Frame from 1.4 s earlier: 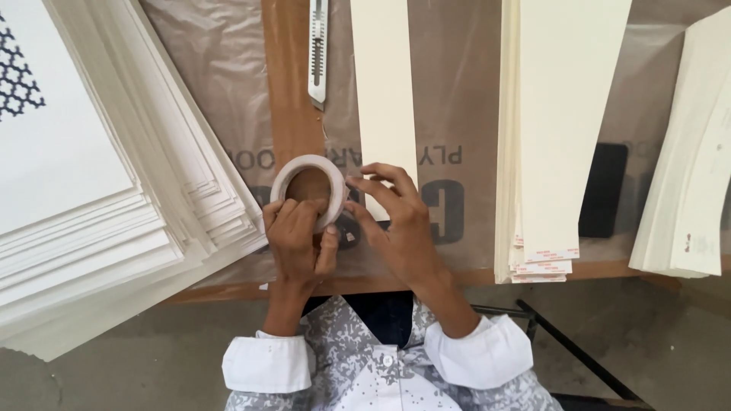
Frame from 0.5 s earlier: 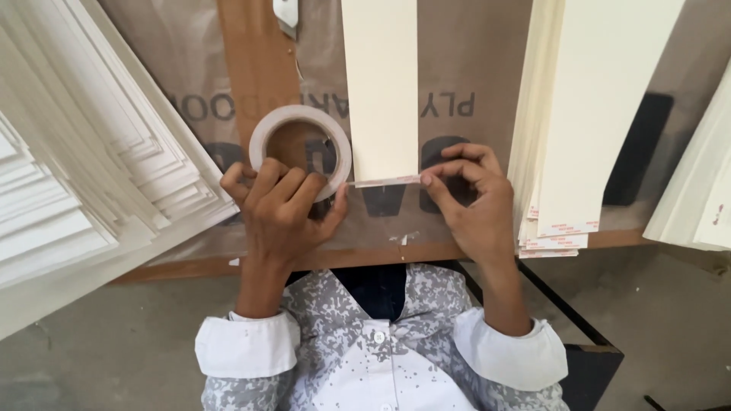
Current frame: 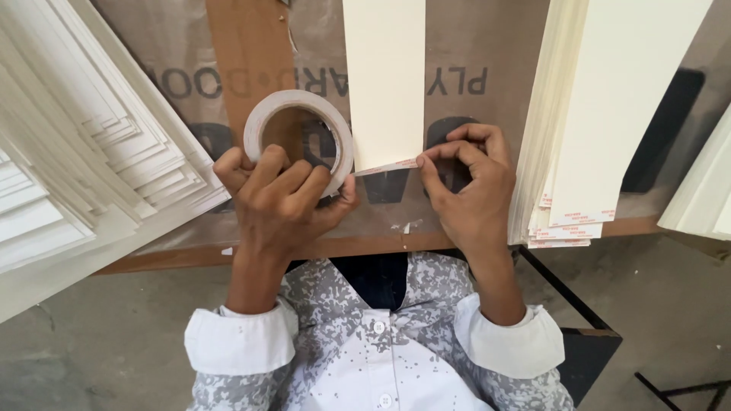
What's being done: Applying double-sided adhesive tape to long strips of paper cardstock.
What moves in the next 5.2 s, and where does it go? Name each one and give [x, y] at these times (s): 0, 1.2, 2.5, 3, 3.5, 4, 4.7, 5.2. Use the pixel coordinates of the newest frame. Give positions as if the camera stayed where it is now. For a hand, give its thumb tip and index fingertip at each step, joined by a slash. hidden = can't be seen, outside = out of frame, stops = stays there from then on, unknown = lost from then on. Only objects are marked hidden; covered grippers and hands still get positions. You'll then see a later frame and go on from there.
roll of double-sided tape: [298, 143] [318, 142] [286, 212] [256, 141] stops
long cream cardstock strip: [385, 86] [396, 104] [395, 106] [390, 82] [416, 37] outside [636, 56] [636, 56]
long cream cardstock strip: hidden hidden hidden hidden outside outside outside [433, 11]
left hand: [348, 169]/[318, 185] [348, 178]/[340, 191] [349, 211]/[328, 227] [314, 147]/[288, 163] [312, 144]/[286, 155] [313, 149]/[288, 154] [311, 154]/[286, 154] [300, 167]/[281, 159]
right hand: [423, 159]/[430, 153] [414, 181]/[410, 164] [373, 205]/[362, 160] [374, 155]/[436, 133] [431, 130]/[446, 124] [502, 146]/[520, 130] [591, 211]/[639, 200] [413, 155]/[470, 113]

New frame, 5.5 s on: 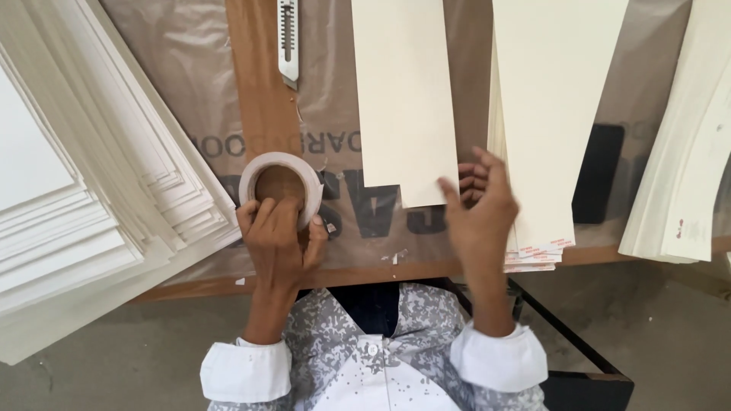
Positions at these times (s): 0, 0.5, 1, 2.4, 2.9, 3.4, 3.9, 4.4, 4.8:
roll of double-sided tape: [280, 192] [283, 194] [330, 210] [323, 205] [323, 202] [324, 200] [329, 205] [334, 209] [321, 244]
long cream cardstock strip: [416, 103] [388, 122] [391, 164] [391, 164] [391, 164] [391, 164] [391, 168] [387, 170] [391, 155]
left hand: [314, 216]/[299, 203] [310, 222]/[303, 213] [348, 244]/[345, 225] [356, 228]/[337, 244] [353, 221]/[335, 246] [353, 221]/[335, 247] [340, 233]/[333, 253] [347, 239]/[338, 258] [358, 253]/[345, 271]
right hand: [438, 184]/[470, 154] [409, 207]/[426, 189] [373, 227]/[376, 213] [418, 226]/[424, 223] [416, 223]/[423, 222] [413, 221]/[424, 222] [413, 241]/[403, 224] [391, 260]/[384, 246] [388, 265]/[370, 227]

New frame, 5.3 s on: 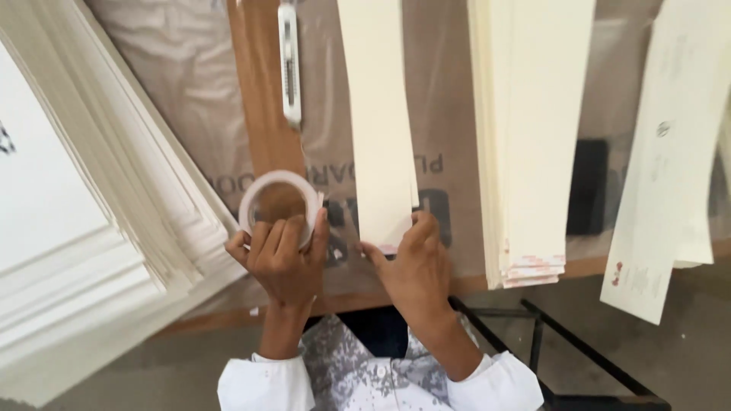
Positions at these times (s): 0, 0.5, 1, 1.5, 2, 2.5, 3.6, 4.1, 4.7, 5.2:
roll of double-sided tape: [281, 211] [279, 209] [280, 208] [280, 205] [280, 206] [357, 244] [292, 186] [295, 176] stops
long cream cardstock strip: [377, 126] [397, 78] [517, 76] [529, 95] [523, 113] [522, 134] stops
left hand: [321, 213]/[305, 230] [319, 212]/[300, 234] [318, 214]/[298, 228] [317, 213]/[297, 230] [318, 214]/[297, 230] [357, 268]/[357, 266] [337, 202]/[314, 215] [338, 192]/[319, 204] stops
right hand: [361, 245]/[416, 216] [438, 226]/[447, 216] [558, 238]/[564, 229] [552, 240]/[547, 247] [554, 234]/[546, 248] [488, 247]/[492, 239] [404, 184]/[410, 181] [399, 185]/[406, 181] [398, 182]/[406, 181] [409, 189]/[413, 181]

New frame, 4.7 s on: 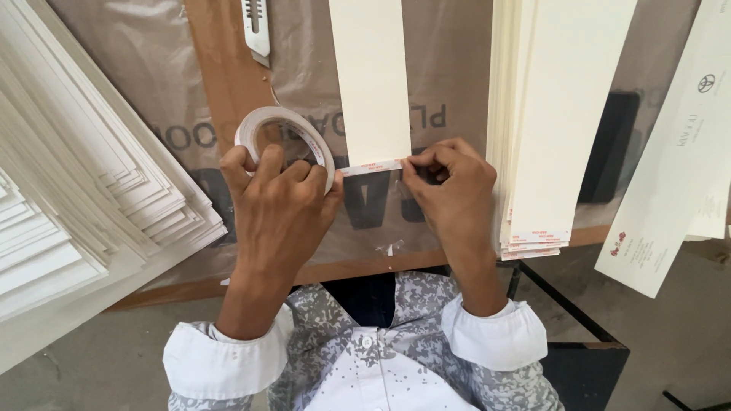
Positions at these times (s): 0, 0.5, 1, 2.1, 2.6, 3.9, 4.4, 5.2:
roll of double-sided tape: [284, 154] [280, 157] [285, 153] [261, 210] [245, 203] [208, 175] stops
long cream cardstock strip: [371, 86] [371, 86] [370, 93] [371, 69] outside [546, 54] outside [528, 23]
stack of cream cardstock strips: [549, 128] [549, 128] [549, 128] [549, 128] [549, 128] [549, 128] outside [551, 47]
left hand: [336, 173]/[313, 184] [335, 177]/[313, 186] [338, 173]/[313, 185] [316, 213]/[295, 232] [300, 204]/[280, 219] [356, 227]/[328, 190] [544, 188]/[468, 148] [532, 222]/[475, 166]
right hand: [406, 161]/[416, 159] [420, 170]/[425, 160] [393, 192]/[385, 164] [368, 196]/[369, 153] [368, 153]/[419, 142] [558, 217]/[587, 208] [507, 176]/[530, 158] [487, 177]/[508, 144]

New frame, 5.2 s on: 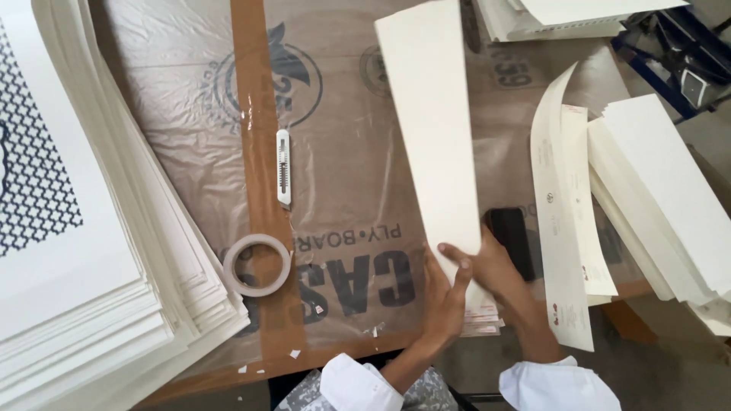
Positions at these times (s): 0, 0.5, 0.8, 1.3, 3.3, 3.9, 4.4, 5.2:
stack of cream cardstock strips: [440, 166] [426, 189] [436, 186] [441, 174] [452, 153] [470, 162] [472, 153] [469, 162]
left hand: [466, 263]/[434, 243] [388, 231]/[419, 166] [370, 186]/[436, 165] [398, 171]/[416, 165] [307, 2]/[315, 19] [271, 10]/[317, 35] [363, 157]/[369, 84] [321, 94]/[331, 46]
right hand: [438, 245]/[453, 227] [443, 274]/[469, 244] [434, 276]/[481, 240] [458, 289]/[480, 248] [493, 316]/[537, 299] [486, 317]/[542, 305] [491, 311]/[540, 301] [490, 321]/[545, 305]

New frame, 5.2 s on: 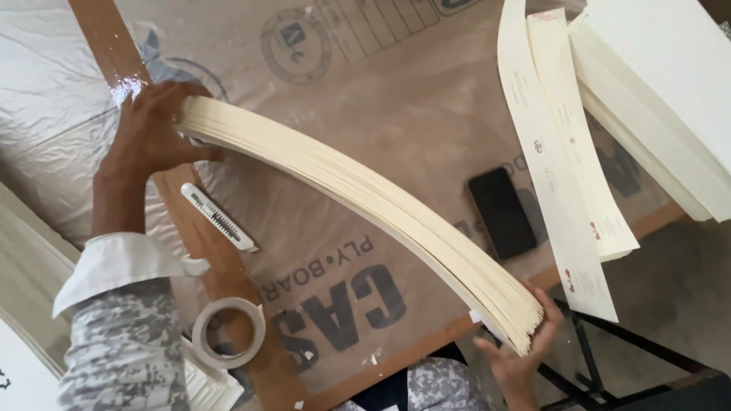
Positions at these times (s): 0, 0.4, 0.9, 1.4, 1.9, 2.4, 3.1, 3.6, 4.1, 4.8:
stack of cream cardstock strips: [371, 200] [367, 193] [361, 196] [355, 186] [350, 173] [349, 167] [349, 161] [348, 119] [359, 117] [357, 187]
left hand: [221, 151]/[207, 96] [77, 81]/[190, 92] [90, 89]/[196, 112] [76, 97]/[184, 114] [76, 100]/[175, 118] [92, 107]/[181, 124] [81, 165]/[157, 116] [104, 166]/[141, 123] [92, 79]/[158, 47] [109, 88]/[178, 62]
right hand: [479, 332]/[537, 292] [583, 352]/[536, 287] [593, 347]/[526, 280] [592, 338]/[519, 271] [582, 328]/[519, 267] [525, 291]/[516, 249] [495, 268]/[538, 226] [446, 254]/[499, 212] [482, 260]/[516, 226] [503, 291]/[541, 242]

